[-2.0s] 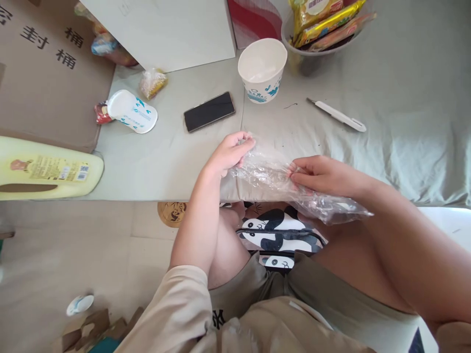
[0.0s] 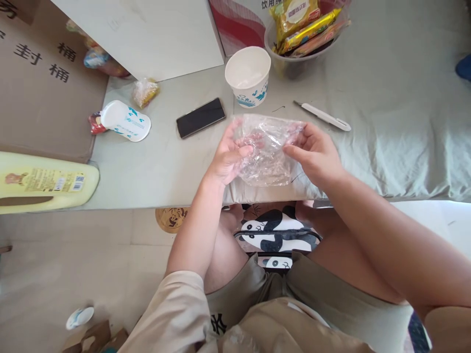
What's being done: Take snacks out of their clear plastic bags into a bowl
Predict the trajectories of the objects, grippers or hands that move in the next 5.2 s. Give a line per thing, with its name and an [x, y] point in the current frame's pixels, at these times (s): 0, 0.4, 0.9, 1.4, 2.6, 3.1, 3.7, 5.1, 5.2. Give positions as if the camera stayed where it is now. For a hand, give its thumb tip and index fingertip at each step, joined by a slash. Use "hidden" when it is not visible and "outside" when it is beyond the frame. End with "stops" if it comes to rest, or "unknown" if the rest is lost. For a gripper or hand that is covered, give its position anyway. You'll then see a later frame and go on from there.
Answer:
clear plastic bag: [143, 90] [143, 90] [143, 90] [143, 90] [143, 90] [182, 107] [258, 138] [235, 160] [239, 150]
yellow snack packet: [147, 94] [147, 94] [147, 94] [147, 94] [147, 94] [149, 101] [255, 139] [230, 159] [234, 148]
left hand: [257, 146]/[246, 128] [258, 144]/[253, 143] [255, 147]/[244, 143] [283, 159]/[277, 145] [224, 162]/[226, 166] [232, 162]/[239, 155] [218, 146]/[224, 146] [204, 117]/[187, 92] [202, 113]/[201, 106]
right hand: [278, 149]/[284, 136] [275, 145]/[284, 147] [279, 149]/[290, 131] [270, 162]/[272, 160] [193, 77]/[196, 76] [145, 109]/[145, 100] [247, 148]/[256, 131] [245, 170]/[232, 157] [246, 163]/[235, 149]

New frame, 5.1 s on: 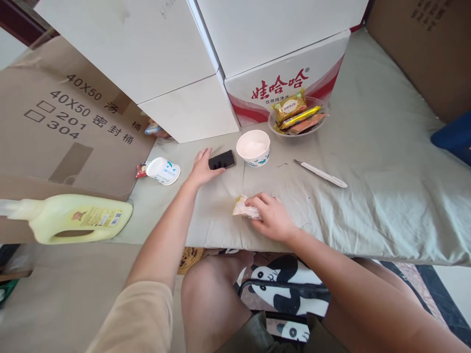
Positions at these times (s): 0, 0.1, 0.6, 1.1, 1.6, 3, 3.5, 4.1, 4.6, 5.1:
clear plastic bag: [248, 209] [251, 200] [244, 189] [244, 188] [256, 193] [244, 192] [241, 197] [240, 202] [253, 210] [255, 215]
yellow snack packet: [244, 207] [247, 197] [242, 184] [242, 184] [253, 187] [267, 189] [264, 192] [260, 204] [262, 195] [263, 203]
white utility knife: [322, 175] [322, 175] [320, 173] [266, 188] [305, 178] stops
left hand: [224, 171]/[214, 153] [224, 171]/[223, 165] [245, 189]/[237, 182] [251, 198]/[238, 178] [258, 197]/[248, 184] [217, 184]/[215, 189] [228, 186]/[223, 192] [217, 178]/[215, 186] [250, 213]/[230, 178] [243, 193]/[240, 198]
right hand: [256, 218]/[245, 206] [258, 212]/[248, 199] [317, 181]/[320, 169] [271, 197]/[272, 198] [305, 185]/[304, 178] [307, 184]/[304, 172] [278, 208]/[268, 189] [267, 230]/[262, 225] [273, 219]/[263, 199] [268, 212]/[267, 213]

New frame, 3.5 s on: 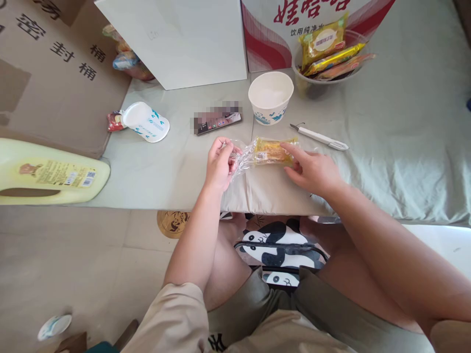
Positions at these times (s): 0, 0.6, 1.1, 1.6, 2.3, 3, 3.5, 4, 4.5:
clear plastic bag: [249, 155] [248, 160] [261, 170] [265, 175] [263, 170] [271, 162] [275, 164] [262, 161] [275, 165]
yellow snack packet: [274, 151] [269, 165] [271, 156] [272, 164] [282, 167] [349, 47] [341, 54] [334, 60] [334, 60]
left hand: [236, 137]/[229, 147] [219, 130]/[216, 141] [258, 173]/[234, 133] [253, 150]/[248, 156] [258, 139]/[260, 141] [248, 151]/[238, 143] [253, 149]/[243, 140] [240, 145]/[227, 130] [253, 172]/[262, 162]
right hand: [288, 170]/[278, 149] [278, 191]/[271, 187] [282, 181]/[274, 159] [281, 171]/[278, 174] [276, 180]/[269, 155] [327, 80]/[349, 30] unknown

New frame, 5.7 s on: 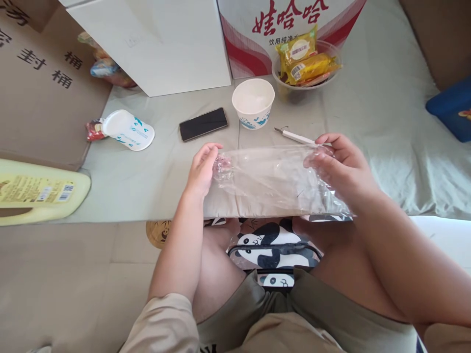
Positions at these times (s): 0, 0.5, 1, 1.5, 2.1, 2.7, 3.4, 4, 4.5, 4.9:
clear plastic bag: [271, 180] [277, 189] [282, 214] [274, 181] [265, 190] [272, 179] [266, 176] [272, 181] [274, 176] [270, 170]
left hand: [221, 146]/[220, 149] [228, 153]/[223, 150] [243, 146]/[247, 146] [270, 159]/[264, 162] [270, 169]/[264, 169] [264, 165]/[259, 164] [251, 149]/[256, 155] [263, 165]/[260, 161] [253, 155]/[251, 166] [252, 171]/[256, 169]
right hand: [309, 153]/[316, 147] [338, 126]/[314, 145] [263, 185]/[272, 190] [279, 153]/[279, 169] [287, 158]/[291, 159] [303, 137]/[306, 122] [310, 134]/[315, 137] [278, 160]/[274, 155] [292, 148]/[293, 172] [300, 150]/[283, 154]

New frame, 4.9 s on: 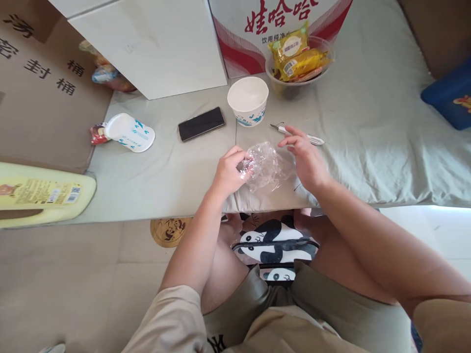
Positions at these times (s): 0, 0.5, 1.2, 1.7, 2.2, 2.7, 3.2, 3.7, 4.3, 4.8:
clear plastic bag: [266, 166] [258, 165] [266, 165] [269, 160] [272, 147] [272, 145] [221, 125] [235, 114] [248, 103] [248, 103]
left hand: [249, 167]/[252, 165] [250, 160]/[243, 155] [258, 170]/[255, 151] [252, 157]/[251, 151] [243, 145]/[232, 142] [269, 143]/[268, 147] [225, 123]/[214, 131] unknown
right hand: [293, 144]/[278, 149] [281, 171]/[277, 180] [276, 160]/[280, 161] [281, 155]/[281, 151] [279, 154]/[285, 139] [278, 145]/[280, 139] [275, 153]/[271, 154] [273, 149]/[266, 148] [250, 171]/[246, 170] [260, 181]/[260, 179]

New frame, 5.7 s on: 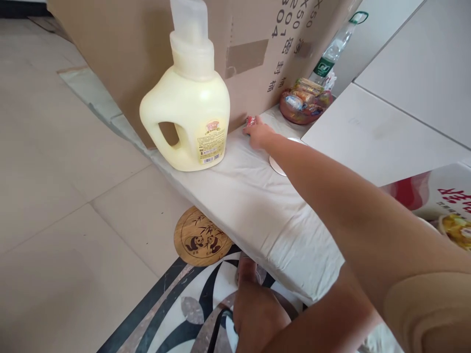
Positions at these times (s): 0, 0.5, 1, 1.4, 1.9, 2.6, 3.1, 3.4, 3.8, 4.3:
white utility knife: hidden hidden hidden [449, 296] [427, 286] [456, 299] outside [466, 316] [436, 299] [460, 303]
red snack packet in clear wrap: [252, 123] [301, 150] [452, 296] [413, 270] [392, 258] [391, 253] [390, 287] [394, 271] [397, 280] [387, 269]
right hand: [254, 144]/[244, 136] [306, 162]/[307, 150] [459, 302]/outside outside outside/[461, 310] outside outside outside outside outside

